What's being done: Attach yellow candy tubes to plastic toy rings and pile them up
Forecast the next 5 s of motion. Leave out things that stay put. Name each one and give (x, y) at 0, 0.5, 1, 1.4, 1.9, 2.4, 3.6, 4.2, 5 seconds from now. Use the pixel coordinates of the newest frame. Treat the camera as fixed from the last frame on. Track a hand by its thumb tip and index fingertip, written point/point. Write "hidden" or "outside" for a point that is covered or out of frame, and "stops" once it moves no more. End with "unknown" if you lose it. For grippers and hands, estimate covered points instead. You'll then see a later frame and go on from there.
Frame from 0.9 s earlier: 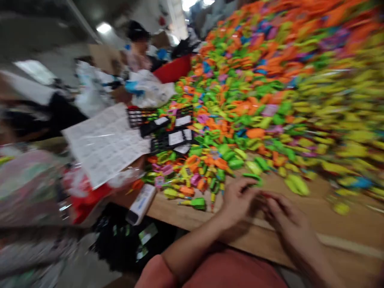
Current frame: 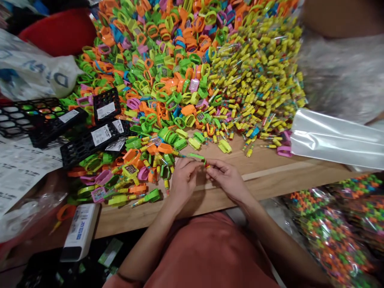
green toy ring: (197, 158) (201, 159) (124, 141) (115, 145) stops
yellow toy ring: (194, 143) (194, 143) (194, 143) (194, 144) (206, 155) (209, 159) (135, 132) stops
green toy ring: (199, 137) (199, 137) (199, 137) (199, 137) (199, 137) (199, 137) (195, 142) (205, 151) (209, 158)
yellow candy tube: hidden hidden (249, 152) (240, 159) (217, 162) (218, 167) hidden hidden hidden
yellow candy tube: hidden hidden hidden hidden hidden hidden (221, 156) (216, 161) (218, 164)
left hand: (199, 167)/(205, 166) (199, 170)/(209, 169) (137, 146)/(129, 133) (190, 147)/(197, 144) (214, 162)/(210, 158) (215, 166)/(211, 165) (197, 146)/(192, 150) (207, 156)/(202, 155) (213, 161)/(208, 161)
right hand: (206, 169)/(201, 162) (208, 168)/(204, 167) (249, 152)/(243, 149) (240, 159)/(235, 158) (216, 162)/(210, 163) (218, 169)/(214, 166) (219, 158)/(216, 154) (216, 164)/(211, 157) (214, 164)/(210, 165)

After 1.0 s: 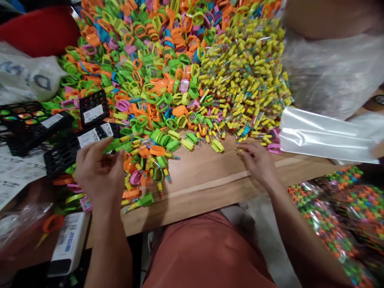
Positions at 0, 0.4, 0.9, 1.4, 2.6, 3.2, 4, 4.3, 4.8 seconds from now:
green toy ring: (113, 146) (104, 150) stops
yellow toy ring: (187, 144) (187, 145) (199, 155) (201, 160) (123, 136) (123, 136) (123, 136) (123, 136) hidden
green toy ring: (192, 138) (192, 138) (192, 138) (192, 138) (187, 143) (197, 152) (201, 158) (181, 152) (126, 148)
yellow candy tube: (240, 151) (232, 158) (209, 162) (210, 167) hidden hidden hidden hidden hidden
yellow candy tube: hidden hidden hidden hidden (213, 156) (207, 162) (210, 165) (191, 167) hidden
left hand: (125, 150)/(116, 137) (182, 148)/(189, 145) (205, 163)/(202, 158) (206, 167)/(203, 166) (189, 148)/(184, 151) (198, 157)/(193, 156) (204, 162)/(200, 162) (181, 155)/(176, 156) (191, 137)/(198, 135)
right hand: (240, 151)/(234, 148) (232, 158)/(228, 157) (208, 163)/(203, 164) (209, 170)/(206, 167) (211, 159)/(209, 154) (207, 164)/(203, 158) (205, 165)/(202, 166) (203, 161)/(199, 157) (223, 143)/(216, 139)

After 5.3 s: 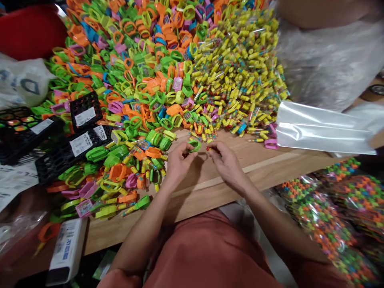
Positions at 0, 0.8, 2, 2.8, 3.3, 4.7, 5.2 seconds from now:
yellow toy ring: hidden hidden (175, 123) (185, 153) (188, 158) (143, 162) (143, 162)
yellow toy ring: (213, 146) (213, 146) (213, 146) (213, 146) (213, 146) (199, 142) (197, 148)
yellow candy tube: (209, 148) (204, 159) hidden hidden hidden hidden hidden
yellow candy tube: hidden hidden hidden hidden hidden (214, 152) (207, 158)
left hand: (197, 152)/(195, 151) (196, 161)/(203, 157) (167, 136)/(175, 136) (183, 154)/(181, 156) (188, 158)/(184, 162) (205, 147)/(199, 147) (203, 155)/(197, 153)
right hand: (210, 151)/(206, 147) (204, 164)/(199, 154) (194, 149)/(188, 145) (196, 161)/(192, 159) (195, 167)/(194, 165) (213, 155)/(209, 151) (208, 161)/(202, 155)

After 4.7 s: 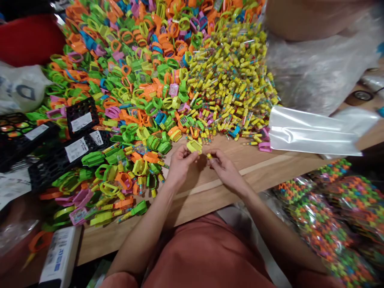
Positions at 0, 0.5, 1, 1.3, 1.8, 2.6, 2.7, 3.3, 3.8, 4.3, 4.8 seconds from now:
yellow toy ring: (194, 146) (193, 153) (194, 154) (195, 155) (188, 158) (139, 169) stops
green toy ring: hidden hidden hidden hidden hidden hidden hidden (175, 148) (190, 152) (192, 153) (183, 157)
yellow candy tube: (209, 156) (203, 163) (205, 164) (206, 167) (196, 170) hidden hidden hidden hidden hidden hidden
yellow candy tube: hidden hidden hidden hidden hidden hidden hidden (202, 162) (199, 160) (200, 163) (191, 162)
left hand: (201, 152)/(195, 151) (198, 159)/(192, 158) (198, 160)/(193, 159) (199, 161)/(193, 159) (189, 163)/(182, 163) (169, 165)/(172, 169) (169, 158)/(172, 160) (178, 152)/(178, 152) (190, 163)/(196, 160) (193, 163)/(199, 162) (183, 165)/(189, 166)
right hand: (208, 158)/(205, 155) (203, 165)/(198, 160) (207, 165)/(201, 164) (207, 166)/(201, 164) (199, 165)/(195, 164) (205, 155)/(198, 159) (206, 156)/(196, 159) (201, 163)/(199, 164) (196, 165)/(193, 159) (199, 165)/(193, 161) (191, 162)/(187, 164)

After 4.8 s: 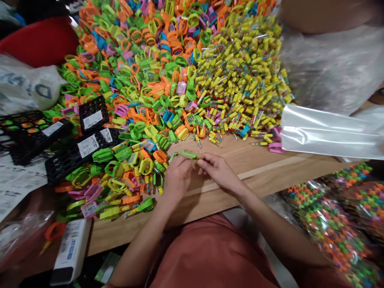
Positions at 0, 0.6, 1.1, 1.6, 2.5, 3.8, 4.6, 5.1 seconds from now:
green toy ring: (189, 155) (174, 160) stops
orange toy ring: (183, 134) (181, 131) (193, 142) (196, 148) hidden (138, 136) (138, 136) hidden
yellow toy ring: hidden hidden (185, 136) (185, 136) (185, 136) (196, 146) (129, 144) hidden
yellow candy tube: (197, 161) (176, 173) (176, 173) (176, 173) (176, 173) (176, 173) (176, 173) hidden
yellow candy tube: hidden hidden hidden hidden (207, 142) (204, 154) hidden hidden
left hand: (190, 164)/(196, 164) (182, 129)/(183, 133) (197, 146)/(191, 144) (199, 154)/(195, 151) unknown
right hand: (197, 161)/(194, 163) (216, 148)/(209, 144) (201, 154)/(199, 151) (205, 162)/(201, 157) (209, 142)/(203, 141) (204, 158)/(200, 151) (194, 144)/(193, 144) (204, 151)/(201, 150)

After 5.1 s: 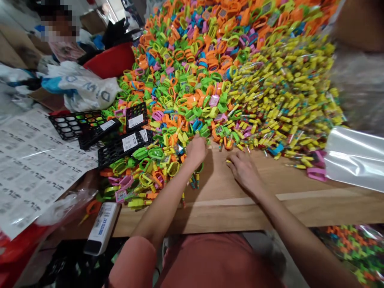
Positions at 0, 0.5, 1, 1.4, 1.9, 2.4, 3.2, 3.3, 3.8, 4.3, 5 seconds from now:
green toy ring: (203, 138) (219, 153) (223, 157) (181, 149) hidden hidden hidden hidden hidden hidden hidden
blue toy ring: hidden hidden hidden hidden hidden (199, 136) (210, 143) (207, 142) (219, 152) (221, 159) (163, 150)
yellow candy tube: hidden hidden hidden hidden hidden (245, 160) (235, 161) (234, 163) (233, 162) (233, 167) hidden
left hand: (206, 146)/(205, 147) (218, 163)/(225, 160) (220, 165)/(229, 166) (185, 151)/(189, 149) (202, 128)/(204, 124) (194, 136)/(198, 134) (210, 147)/(211, 147) (210, 147)/(208, 145) (220, 158)/(222, 153) (222, 168)/(232, 166) (172, 157)/(174, 150)
right hand: (230, 162)/(226, 161) (228, 163)/(222, 159) (229, 165)/(226, 163) (233, 156)/(229, 155) (242, 154)/(237, 150) (246, 160)/(243, 160) (236, 165)/(232, 160) (234, 166)/(230, 161) (232, 164)/(227, 160) (234, 170)/(227, 162) (215, 166)/(214, 159)

